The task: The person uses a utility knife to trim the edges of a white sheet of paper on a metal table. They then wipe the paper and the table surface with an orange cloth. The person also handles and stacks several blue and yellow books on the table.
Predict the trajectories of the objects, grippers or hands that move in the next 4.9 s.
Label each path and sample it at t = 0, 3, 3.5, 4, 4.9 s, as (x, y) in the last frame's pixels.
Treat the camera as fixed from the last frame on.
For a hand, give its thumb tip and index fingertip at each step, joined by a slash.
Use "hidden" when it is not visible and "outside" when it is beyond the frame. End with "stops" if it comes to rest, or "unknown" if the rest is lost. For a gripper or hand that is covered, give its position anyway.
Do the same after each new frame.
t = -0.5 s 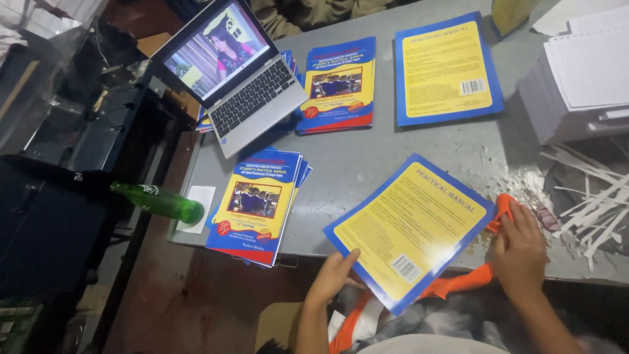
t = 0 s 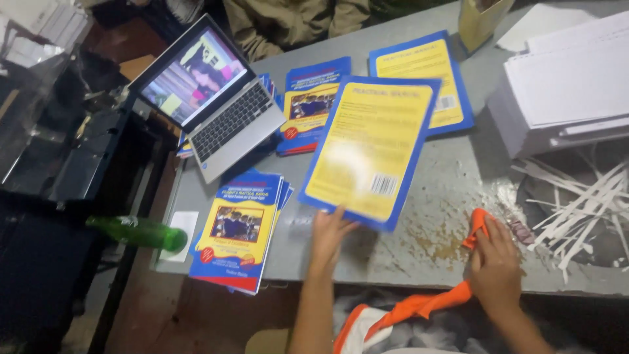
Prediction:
blue and yellow back cover sheet with barcode: (370, 151) (422, 88) stops
blue and yellow front cover sheet with white reverse: (236, 230) (248, 228) (235, 225) (190, 224) (370, 211)
orange and white cloth: (432, 301) hidden hidden (403, 306) (405, 291)
left hand: (343, 206)/(342, 200) (194, 265)/(189, 268) (175, 267)/(172, 264) (176, 294)/(193, 287) (333, 251)/(326, 224)

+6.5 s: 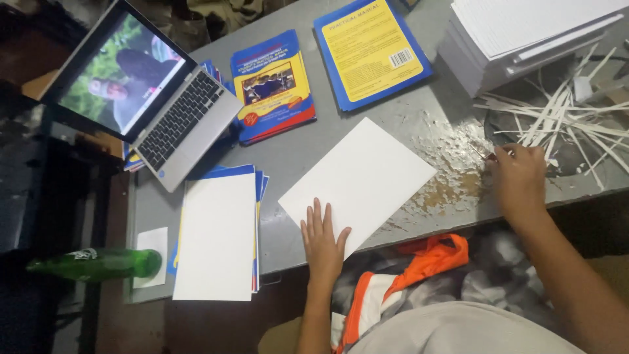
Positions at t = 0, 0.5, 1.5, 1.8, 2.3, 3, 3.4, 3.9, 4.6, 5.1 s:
blue and yellow front cover sheet with white reverse: (357, 187) (362, 190) (365, 206) (366, 206) (366, 202) (364, 192) (364, 190) (364, 190) (364, 189) (370, 195)
utility knife blade with reddish grip: (494, 157) (477, 157) (478, 176) (476, 171) (481, 171) (448, 230) (446, 233) (449, 237) (447, 233) (461, 225)
left hand: (348, 228)/(328, 204) (348, 233)/(333, 208) (387, 207)/(372, 188) (383, 205)/(371, 188) (389, 207)/(375, 188) (397, 211)/(377, 184) (408, 207)/(387, 179) (415, 206)/(395, 180) (415, 204)/(396, 179) (422, 202)/(400, 180)
right hand: (491, 161)/(495, 154) (485, 172)/(484, 165) (482, 185)/(482, 171) (474, 182)/(477, 172) (484, 181)/(483, 170) (459, 240)/(459, 237) (456, 241)/(456, 240) (459, 248)/(459, 247) (454, 244)/(455, 246) (467, 236)/(472, 245)

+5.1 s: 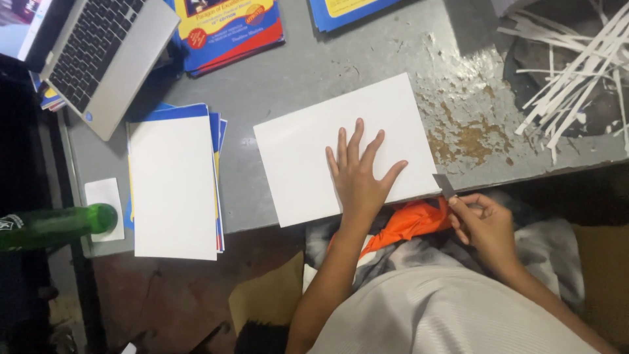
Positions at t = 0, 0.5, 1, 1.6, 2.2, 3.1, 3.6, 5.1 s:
blue and yellow front cover sheet with white reverse: (346, 151) (346, 149) (346, 150) (347, 151) (346, 150) (348, 150) (352, 150) (364, 149)
utility knife blade with reddish grip: (447, 189) (444, 184) (439, 186) (436, 189) (429, 189) (421, 193) (419, 187) (421, 187)
left hand: (406, 163)/(383, 134) (408, 161)/(383, 132) (409, 162)/(383, 133) (407, 161)/(383, 133) (405, 159)/(383, 132) (404, 159)/(383, 133) (391, 150)/(386, 132) (406, 150)/(399, 129)
right hand: (451, 199)/(455, 209) (447, 196)/(447, 198) (444, 198)/(443, 200) (439, 202)/(440, 203) (431, 203)/(435, 203) (423, 207)/(424, 208) (421, 198)/(423, 200) (423, 199)/(424, 200)

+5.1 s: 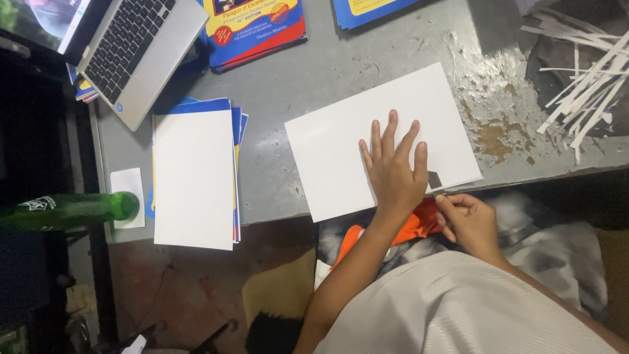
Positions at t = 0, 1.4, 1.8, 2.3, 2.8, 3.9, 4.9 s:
utility knife blade with reddish grip: (436, 186) (436, 185) (434, 183) (435, 184) (440, 193) (448, 189) (512, 148)
thin white paper strip: (462, 185) (462, 185) (462, 185) (462, 185) (462, 185) (462, 185) (436, 196)
left hand: (424, 144)/(417, 125) (400, 153)/(381, 123) (400, 150)/(381, 122) (401, 151)/(381, 122) (401, 151)/(381, 123) (402, 152)/(382, 123) (358, 180)/(364, 168)
right hand: (438, 198)/(439, 200) (441, 199)/(441, 202) (438, 195)/(438, 198) (440, 197)/(440, 198) (447, 210)/(448, 204) (458, 204)/(455, 199) (467, 174)/(467, 172)

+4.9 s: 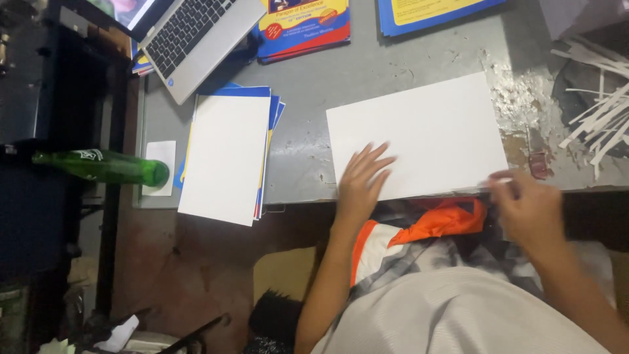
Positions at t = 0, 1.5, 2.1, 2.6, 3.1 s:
blue and yellow front cover sheet with white reverse: (417, 139) (399, 111) (384, 124) (388, 132) (398, 141)
thin white paper strip: (462, 191) (439, 231) outside hidden hidden
left hand: (387, 171)/(395, 160) (383, 122)/(388, 97) (348, 192)/(364, 214) (360, 200)/(368, 206) (348, 221)/(347, 228)
right hand: (491, 179)/(491, 180) (490, 238)/(473, 236) outside (599, 169)/(609, 118) (541, 172)/(493, 186)

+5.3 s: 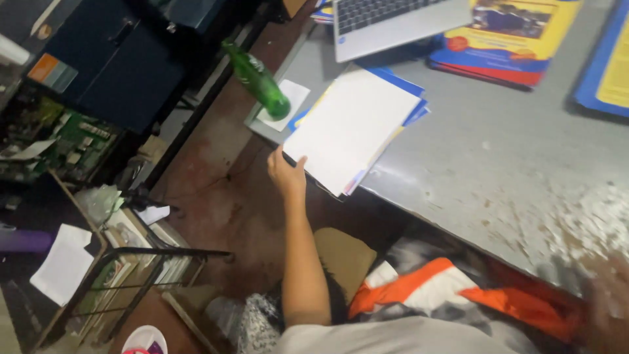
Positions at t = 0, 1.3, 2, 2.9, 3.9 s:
white cover sheet: (351, 128) (355, 119) (411, 132) (491, 188) (483, 202)
orange and white cloth: (457, 293) (457, 293) (475, 303) (492, 245) (492, 269)
left hand: (303, 158)/(282, 146) (280, 147)/(274, 144) (325, 144)/(320, 137) (417, 197)/(417, 166) (395, 232)/(415, 166)
right hand: (572, 291)/(581, 268) (546, 257)/(539, 247) (548, 336)/(549, 313) (507, 232)/(546, 211) (524, 248)/(545, 217)

